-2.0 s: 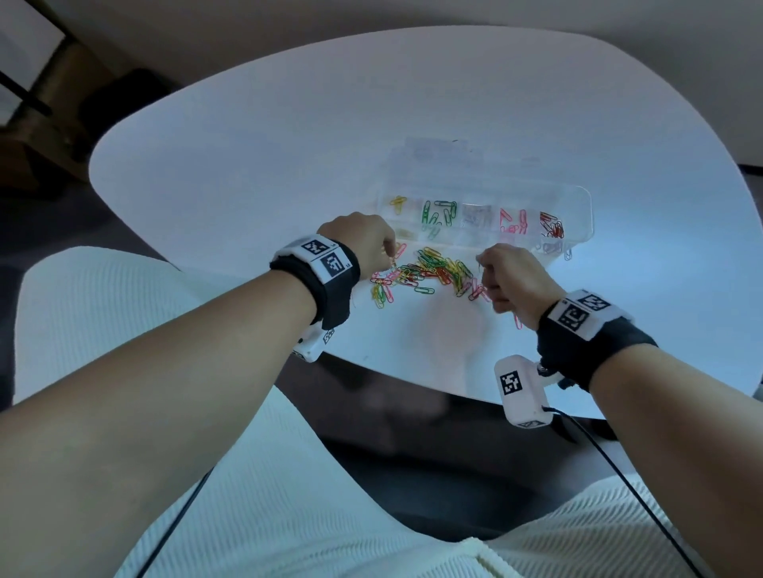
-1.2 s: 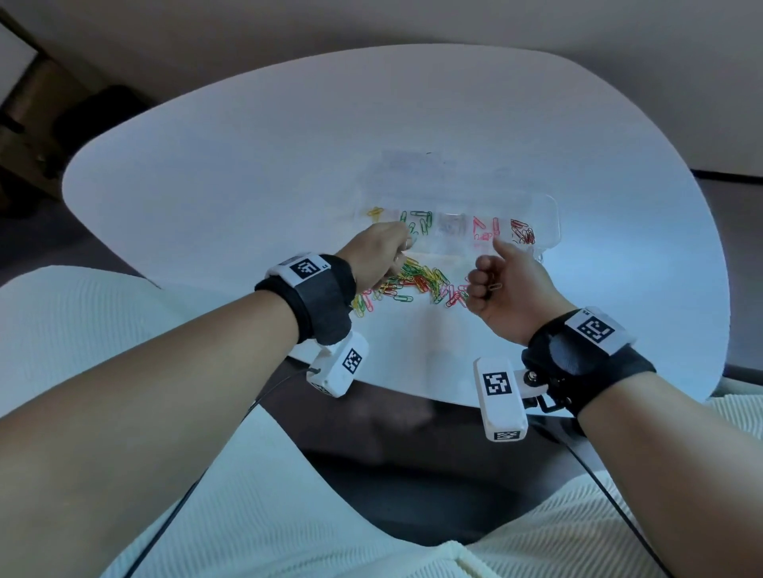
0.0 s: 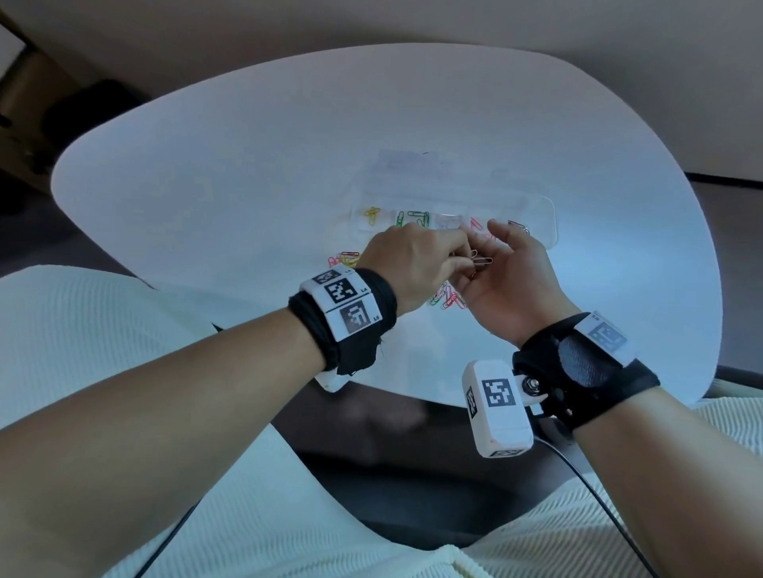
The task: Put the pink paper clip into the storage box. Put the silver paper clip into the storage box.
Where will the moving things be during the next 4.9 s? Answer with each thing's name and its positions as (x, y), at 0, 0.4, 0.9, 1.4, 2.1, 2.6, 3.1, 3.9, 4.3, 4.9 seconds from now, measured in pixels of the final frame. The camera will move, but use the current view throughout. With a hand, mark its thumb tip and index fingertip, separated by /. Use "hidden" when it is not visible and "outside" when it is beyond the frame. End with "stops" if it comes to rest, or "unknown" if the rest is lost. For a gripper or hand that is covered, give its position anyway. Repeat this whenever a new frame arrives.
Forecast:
left hand: (472, 256)/(466, 257) (427, 202)/(416, 214) (416, 197)/(439, 196) (455, 175)/(454, 190) (448, 289)/(453, 287) (441, 284)/(450, 279) (447, 289)/(444, 289) (413, 271)/(410, 264) (434, 293)/(430, 287) (436, 291)/(437, 280)
right hand: (486, 223)/(457, 227) (497, 245)/(505, 262) (468, 176)/(461, 201) (544, 188)/(524, 198) (482, 325)/(494, 312) (478, 326)/(487, 301) (475, 331)/(480, 303) (480, 294)/(464, 309) (462, 317)/(467, 319) (457, 323)/(469, 325)

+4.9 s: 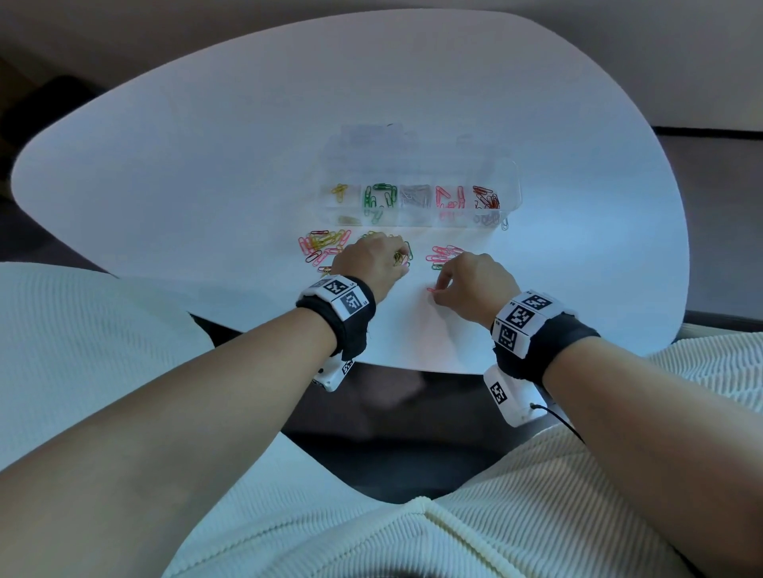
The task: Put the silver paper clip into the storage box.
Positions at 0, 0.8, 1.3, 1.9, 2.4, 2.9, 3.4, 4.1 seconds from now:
left hand: (406, 262)/(408, 251) (408, 237)/(407, 238) (407, 201)/(432, 198) (453, 135)/(455, 156) (450, 210)/(448, 222) (445, 250)/(427, 248) (422, 246)/(416, 251) (432, 252)/(428, 252)
right hand: (430, 292)/(441, 293) (457, 231)/(457, 244) (491, 194)/(484, 186) (511, 119)/(491, 156) (487, 224)/(465, 238) (465, 246)/(454, 241) (469, 256)/(468, 251) (441, 245)/(445, 248)

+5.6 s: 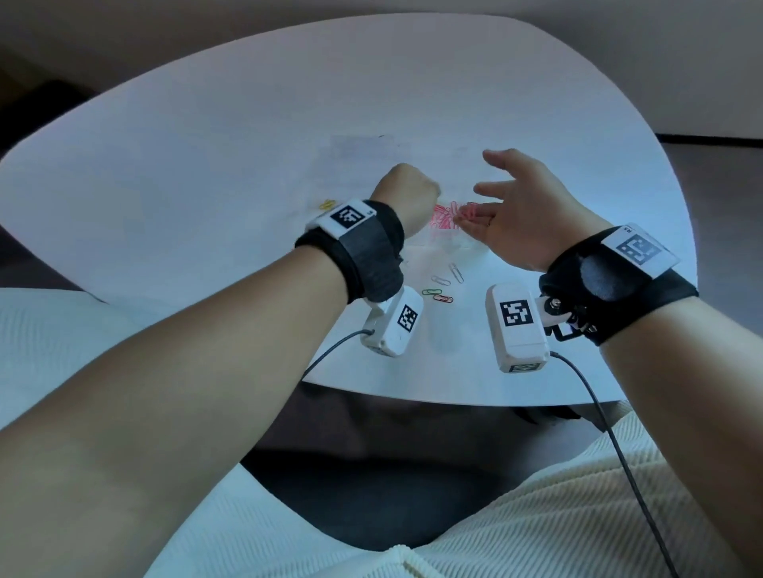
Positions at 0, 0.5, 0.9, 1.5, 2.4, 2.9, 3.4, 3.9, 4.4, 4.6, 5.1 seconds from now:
green paper clip: hidden hidden hidden hidden hidden (416, 297) (417, 298) (409, 302) (394, 243) (386, 213) hidden
left hand: (431, 187)/(441, 200) (456, 182)/(463, 172) (401, 286)/(401, 284) (401, 294)/(400, 291) (328, 264)/(326, 282) (355, 291)/(361, 288) (364, 239)/(366, 271) (322, 202)/(338, 227) (350, 200)/(350, 219) (338, 195)/(355, 203) (339, 156)/(351, 201)
right hand: (477, 158)/(464, 190) (500, 169)/(489, 162) (429, 290)/(428, 284) (424, 297)/(433, 296) (409, 286)/(391, 264) (420, 294)/(412, 285) (415, 293)/(420, 283) (414, 306)/(429, 310) (382, 243)/(390, 226) (374, 205)/(377, 194) (386, 159)/(397, 178)

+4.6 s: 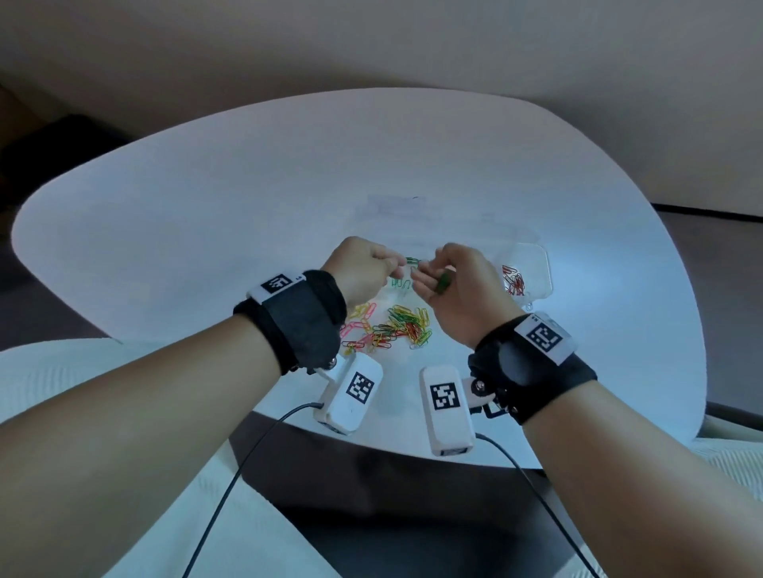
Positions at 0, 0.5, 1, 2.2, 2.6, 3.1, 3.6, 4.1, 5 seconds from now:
left hand: (392, 259)/(407, 266) (401, 225)/(397, 262) (387, 316)/(395, 316) (373, 337)/(382, 331) (377, 343)/(380, 350) (386, 332)/(382, 330) (380, 328)/(372, 340) (383, 338)/(385, 338) (453, 267)/(448, 287)
right hand: (431, 272)/(437, 264) (448, 233)/(446, 244) (435, 318)/(432, 323) (475, 370)/(466, 364) (458, 383)/(462, 383) (441, 348)/(432, 358) (418, 337)/(425, 341) (446, 339)/(446, 346) (512, 291)/(526, 308)

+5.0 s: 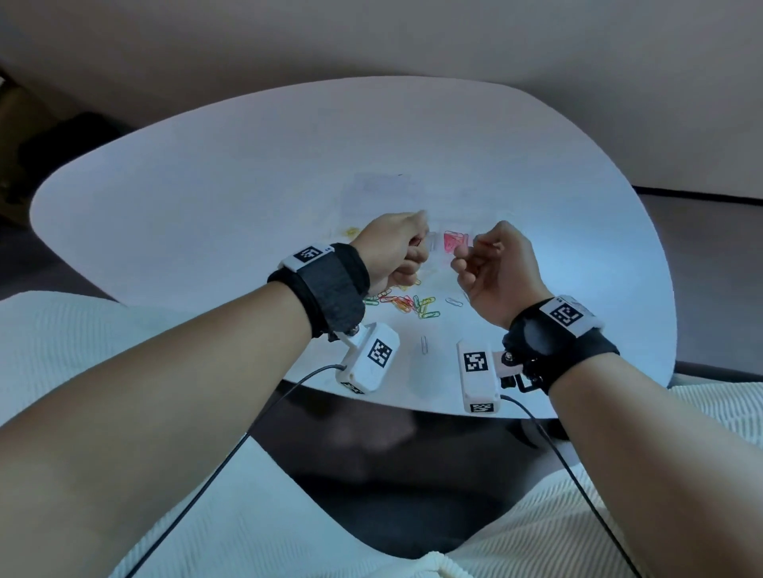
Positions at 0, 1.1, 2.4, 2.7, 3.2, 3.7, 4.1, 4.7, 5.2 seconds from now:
left hand: (423, 222)/(417, 237) (506, 211)/(513, 219) (451, 304)/(457, 303) (452, 311)/(456, 308) (430, 320)/(437, 326) (426, 342)/(417, 342) (422, 341)/(418, 338) (415, 209)/(416, 219) (429, 209)/(432, 218)
right hand: (479, 244)/(488, 254) (571, 206)/(557, 207) (503, 308)/(499, 297) (503, 297)/(498, 300) (468, 300)/(470, 302) (486, 287)/(494, 295) (477, 291)/(488, 291) (455, 225)/(455, 229) (468, 203)/(463, 203)

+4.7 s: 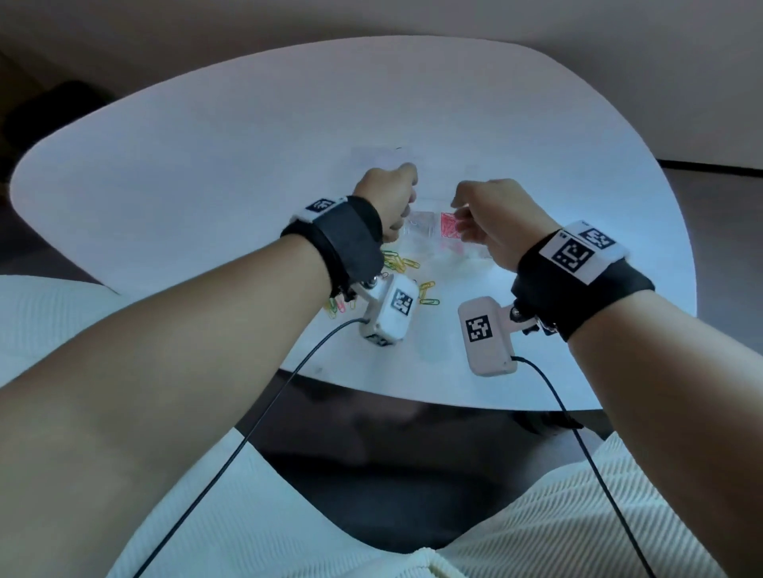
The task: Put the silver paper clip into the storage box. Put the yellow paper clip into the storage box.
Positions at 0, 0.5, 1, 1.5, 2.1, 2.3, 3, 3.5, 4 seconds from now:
left hand: (411, 187)/(411, 198) (427, 186)/(431, 196) (378, 244)/(376, 261) (356, 289)/(347, 291) (367, 273)/(381, 276) (372, 267)/(386, 255) (414, 264)/(410, 257) (414, 261)/(413, 257) (377, 227)/(376, 225)
right hand: (455, 205)/(455, 209) (470, 179)/(465, 179) (436, 271)/(432, 283) (425, 294)/(430, 284) (457, 263)/(457, 257) (474, 252)/(459, 242) (446, 293)/(452, 298) (446, 299)/(451, 306) (441, 261)/(440, 276)

